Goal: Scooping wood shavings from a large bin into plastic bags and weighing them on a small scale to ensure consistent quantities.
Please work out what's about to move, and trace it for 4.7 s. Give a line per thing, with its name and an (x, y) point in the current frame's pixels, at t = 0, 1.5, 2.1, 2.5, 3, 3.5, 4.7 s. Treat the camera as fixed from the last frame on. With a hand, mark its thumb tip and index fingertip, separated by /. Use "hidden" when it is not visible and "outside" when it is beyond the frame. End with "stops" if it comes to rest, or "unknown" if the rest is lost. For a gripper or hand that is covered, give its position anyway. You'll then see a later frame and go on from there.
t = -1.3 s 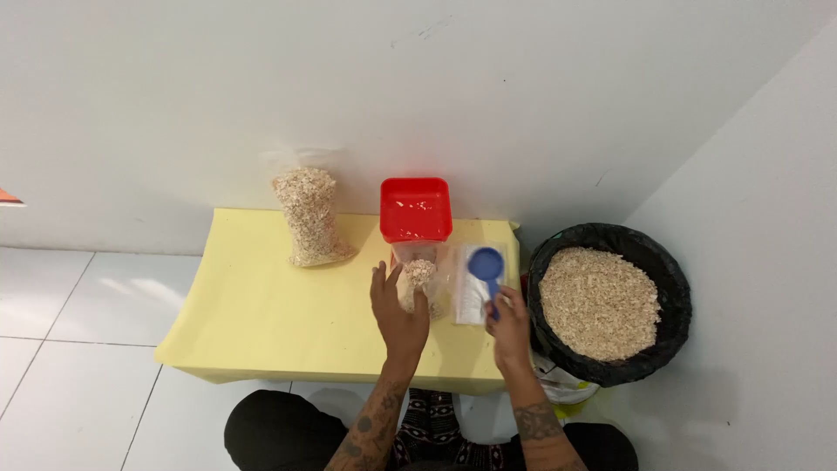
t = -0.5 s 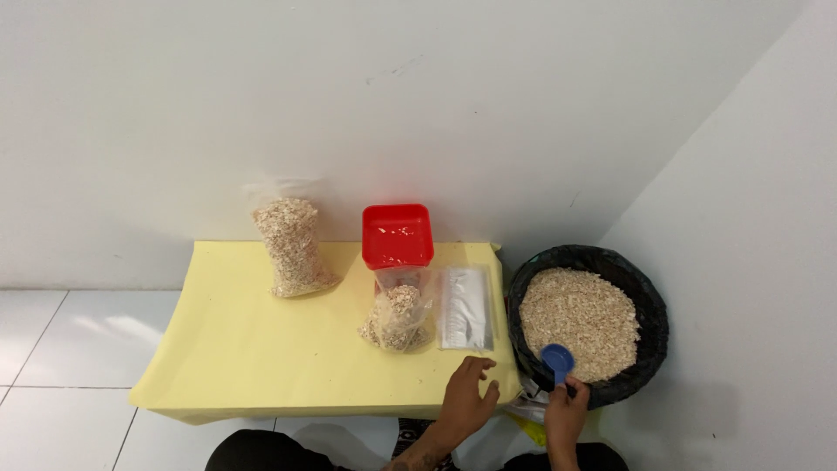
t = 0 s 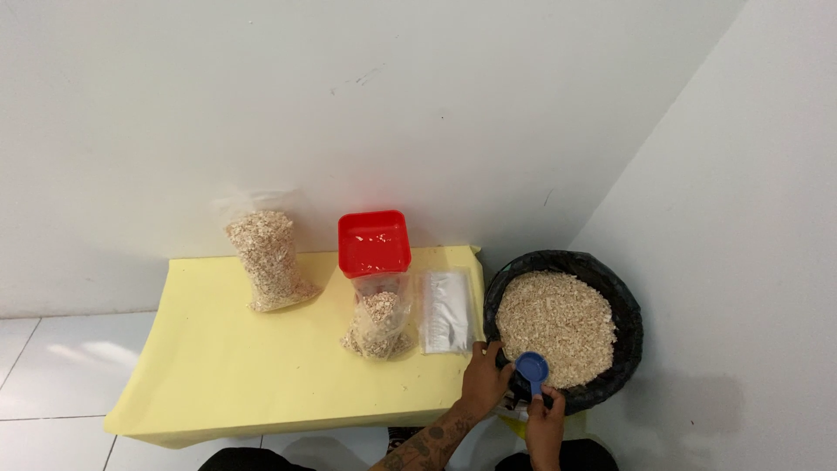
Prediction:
blue plastic scoop: (532, 369) (537, 344) (555, 345) (552, 345) (537, 343) (563, 343) (569, 354)
right hand: (537, 399)/(539, 391) (543, 360)/(542, 348) (563, 375)/(580, 361) (563, 367)/(564, 356) (541, 364)/(541, 349) (570, 371)/(576, 357) (571, 382)/(575, 368)

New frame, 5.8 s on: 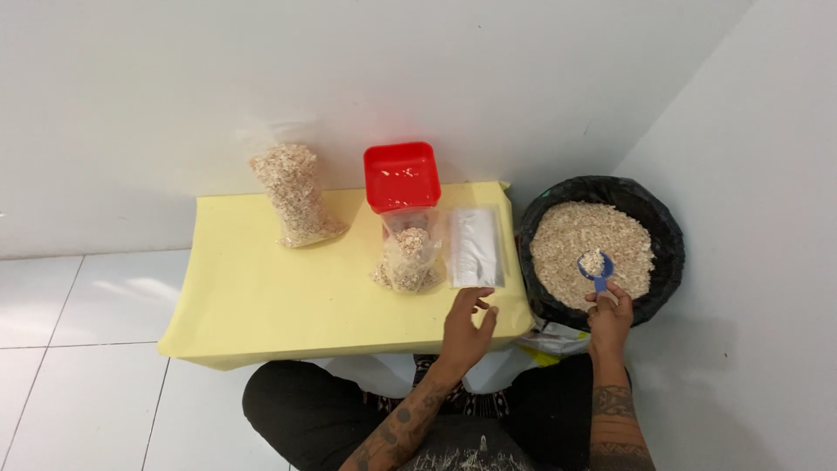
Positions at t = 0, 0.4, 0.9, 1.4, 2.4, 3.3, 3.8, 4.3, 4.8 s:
blue plastic scoop: (596, 268) (518, 206) (423, 216) (421, 225) (415, 230) (509, 221) (562, 282) (552, 299) (552, 299)
left hand: (493, 307)/(494, 289) (399, 233)/(396, 225) (399, 248)/(390, 224) (400, 263)/(384, 223) (401, 272)/(387, 223) (413, 260)/(373, 232) (502, 298)/(495, 277) (527, 279)/(508, 257) (525, 289)/(515, 256)
right hand: (604, 296)/(608, 283) (535, 237)/(535, 223) (448, 240)/(444, 225) (444, 242)/(439, 232) (428, 256)/(425, 242) (515, 254)/(503, 255) (553, 308)/(533, 310) (545, 323)/(524, 331) (545, 328)/(530, 336)

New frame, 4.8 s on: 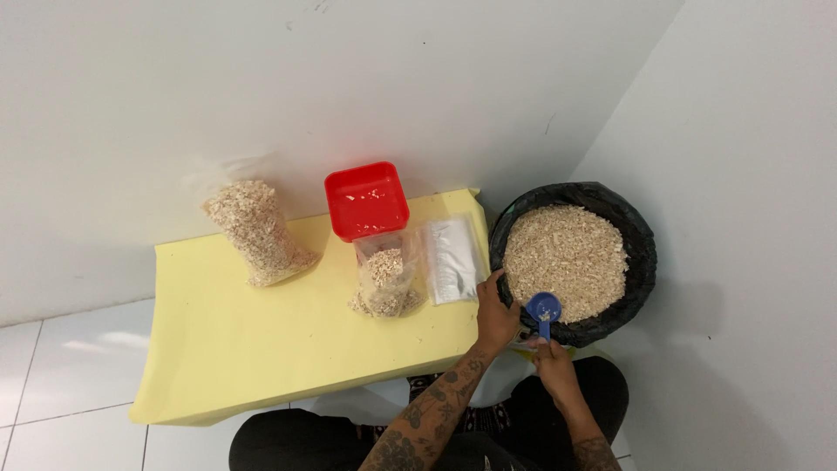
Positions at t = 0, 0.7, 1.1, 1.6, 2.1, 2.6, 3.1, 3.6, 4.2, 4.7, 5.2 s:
blue plastic scoop: (544, 310) (584, 280) (587, 287) (549, 285) (565, 285) (563, 280) (571, 279) (549, 283) (574, 275) (578, 277) (571, 273)
right hand: (541, 341)/(526, 350) (593, 301)/(592, 295) (594, 305)/(597, 303) (549, 298)/(551, 300) (579, 308)/(569, 304) (578, 307)/(576, 297) (579, 306)/(580, 296) (559, 303)/(556, 289) (587, 307)/(588, 293) (589, 308)/(598, 295) (582, 306)/(586, 294)

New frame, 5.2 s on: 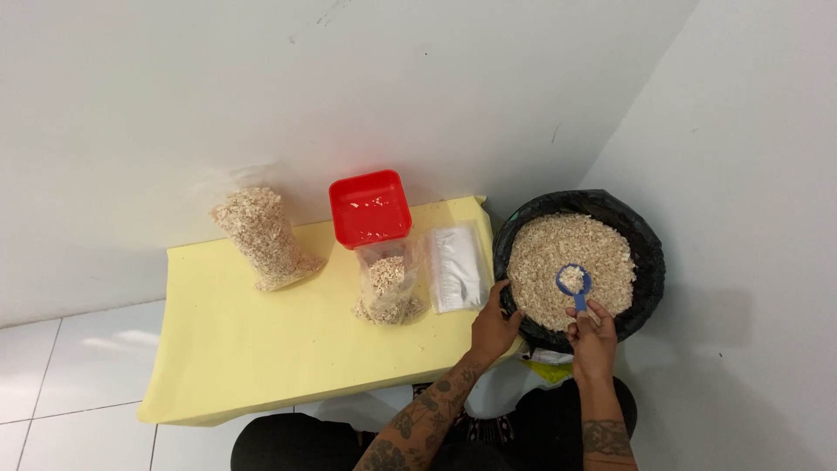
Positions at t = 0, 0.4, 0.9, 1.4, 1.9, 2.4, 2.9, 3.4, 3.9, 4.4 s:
blue plastic scoop: (574, 281) (578, 284) (522, 226) (420, 243) (407, 263) (400, 264) (405, 258) (426, 252) (542, 276) (548, 316)
left hand: (521, 311)/(504, 281) (515, 326)/(502, 291) (426, 307)/(415, 285) (386, 280)/(384, 268) (396, 291)/(392, 258) (394, 301)/(375, 256) (395, 301)/(373, 259) (396, 291)/(371, 269) (478, 314)/(475, 297) (515, 331)/(504, 298)
right hand: (584, 315)/(589, 303) (587, 312)/(591, 302) (540, 260)/(539, 245) (446, 271)/(443, 252) (431, 281)/(423, 268) (420, 292)/(412, 279) (421, 291)/(415, 276) (450, 281)/(442, 268) (548, 308)/(538, 309) (540, 341)/(522, 348)

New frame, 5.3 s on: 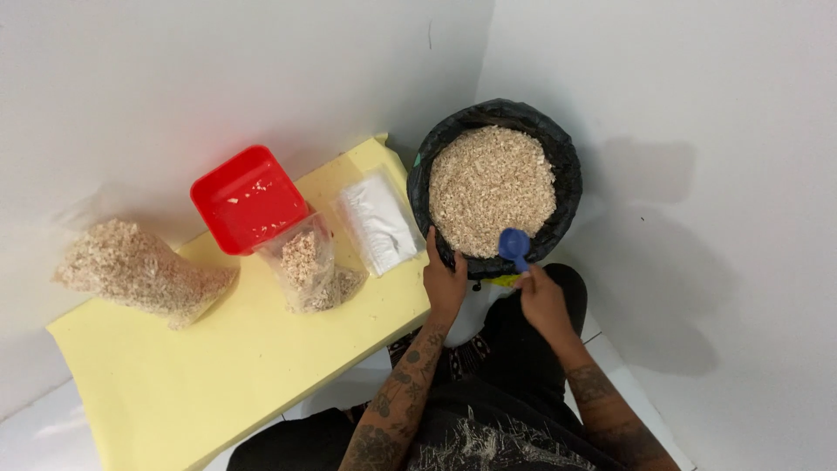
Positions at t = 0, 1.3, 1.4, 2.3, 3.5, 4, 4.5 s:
blue plastic scoop: (515, 246) (477, 212) (491, 216) (513, 170) (490, 230) (504, 222) (498, 227)
right hand: (530, 273)/(519, 273) (498, 220)/(494, 213) (513, 224)/(506, 211) (517, 190)/(514, 180) (508, 250)/(503, 239) (508, 252)/(513, 235) (506, 257)/(508, 247)

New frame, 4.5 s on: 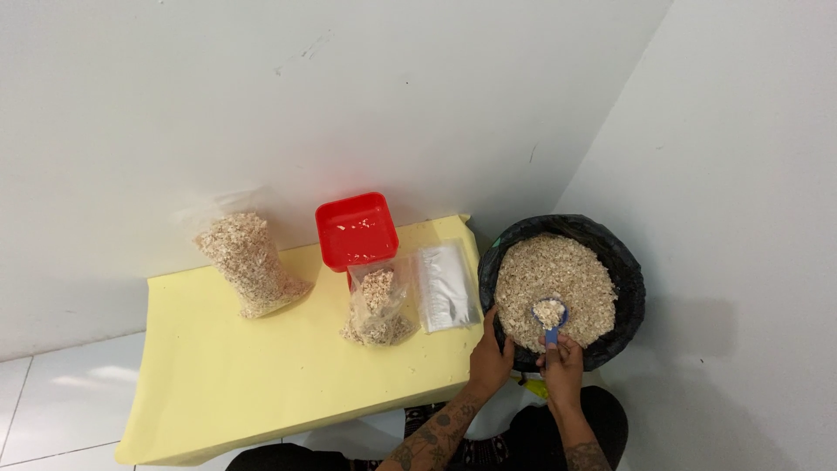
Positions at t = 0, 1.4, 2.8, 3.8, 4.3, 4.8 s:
blue plastic scoop: (551, 315) (556, 299) (396, 291) (384, 299) (455, 277) (533, 308)
partly filled clear bag of shavings: (379, 305) (379, 305) (380, 306) (381, 304) (386, 301) (401, 307)
left hand: (510, 339)/(493, 308) (515, 372)/(508, 343) (384, 324)/(373, 287) (382, 329)/(364, 287) (384, 331)/(367, 288) (398, 334)/(380, 289)
right hand: (551, 346)/(555, 338) (563, 329)/(564, 317) (418, 309)/(415, 297) (413, 317)/(402, 312) (485, 297)/(484, 289) (517, 329)/(523, 316)

